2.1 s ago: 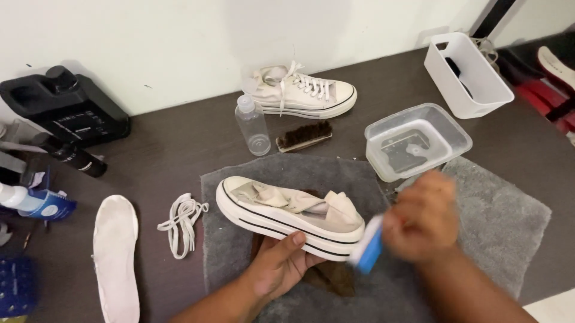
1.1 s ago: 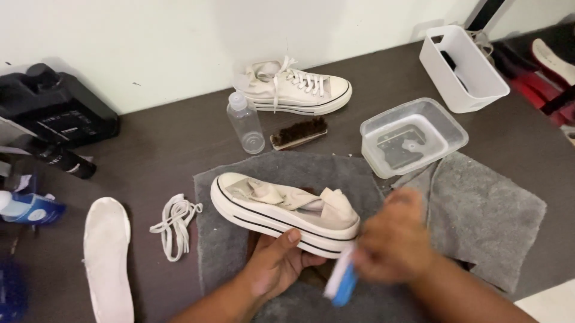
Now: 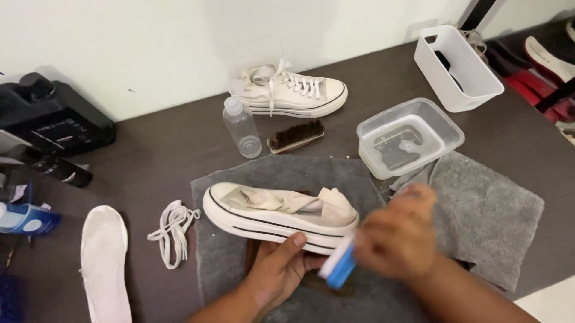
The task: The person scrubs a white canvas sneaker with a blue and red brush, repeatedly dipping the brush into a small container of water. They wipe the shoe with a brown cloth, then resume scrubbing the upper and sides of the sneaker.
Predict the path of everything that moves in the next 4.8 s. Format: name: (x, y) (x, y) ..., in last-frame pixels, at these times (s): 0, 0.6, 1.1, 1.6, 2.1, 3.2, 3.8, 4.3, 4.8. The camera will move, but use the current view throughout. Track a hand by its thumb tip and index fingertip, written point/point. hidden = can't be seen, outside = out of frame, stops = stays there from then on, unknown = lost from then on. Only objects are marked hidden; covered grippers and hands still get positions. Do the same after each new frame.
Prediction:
blue scrub brush with white bristles: (341, 262) (337, 260) (332, 263) (365, 231) (334, 273) (346, 274) (341, 280) (358, 245) (334, 284)
left hand: (302, 236)/(312, 213) (305, 237)/(311, 212) (306, 236)/(311, 213) (297, 234)/(309, 211) (291, 234)/(310, 215) (284, 235)/(306, 214) (280, 235)/(302, 211) (280, 236)/(304, 214) (265, 234)/(292, 205)
right hand: (354, 239)/(366, 242) (355, 227)/(365, 232) (345, 237)/(355, 238) (381, 205)/(387, 215) (356, 251)/(360, 247) (367, 249)/(361, 241) (363, 239)/(363, 241) (372, 219)/(372, 223) (357, 271)/(353, 248)

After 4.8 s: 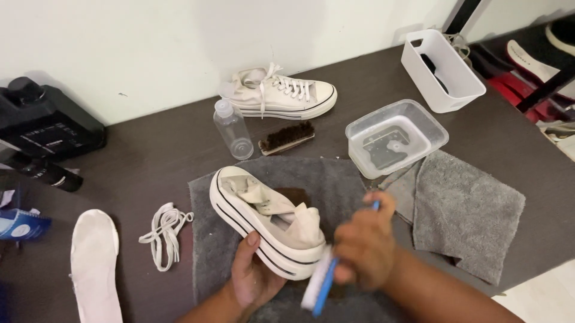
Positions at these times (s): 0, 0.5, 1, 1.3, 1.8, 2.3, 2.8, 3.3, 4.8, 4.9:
white canvas sneaker without laces: (267, 223) (271, 221) (269, 220) (270, 221) (274, 220) (273, 219) (279, 223) (257, 215) (244, 215) (246, 211)
blue scrub brush with white bristles: (322, 281) (340, 243) (320, 281) (320, 277) (337, 256) (322, 273) (342, 247) (328, 259) (335, 230) (311, 258)
left hand: (256, 235)/(283, 206) (258, 233)/(283, 206) (253, 233)/(284, 204) (254, 233)/(282, 204) (258, 234)/(289, 209) (255, 232)/(287, 208) (260, 236)/(291, 207) (271, 237)/(279, 204) (292, 232)/(289, 206) (293, 232)/(289, 211)
right hand: (344, 268)/(341, 246) (353, 240)/(350, 223) (347, 265)/(338, 243) (347, 265)/(338, 244) (355, 253)/(350, 235) (348, 252)/(338, 237) (361, 230)/(344, 219) (351, 242)/(350, 228) (344, 210)/(356, 214) (328, 229)/(340, 235)

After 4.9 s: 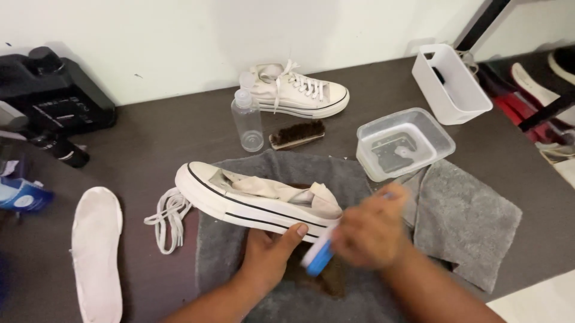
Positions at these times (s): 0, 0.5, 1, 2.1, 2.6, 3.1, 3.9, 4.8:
blue scrub brush with white bristles: (322, 250) (331, 238) (328, 234) (311, 255) (342, 222) (324, 244) stops
left hand: (303, 224)/(300, 204) (301, 222)/(295, 197) (296, 219)/(293, 198) (287, 218)/(290, 199) (287, 222)/(286, 199) (291, 222)/(290, 204) (299, 225)/(296, 202) (294, 224)/(294, 201)
right hand: (340, 223)/(350, 230) (345, 215)/(352, 220) (343, 212)/(351, 215) (334, 229)/(339, 228) (358, 200)/(361, 205) (347, 216)/(350, 216) (341, 222)/(347, 221) (352, 214)/(352, 215)

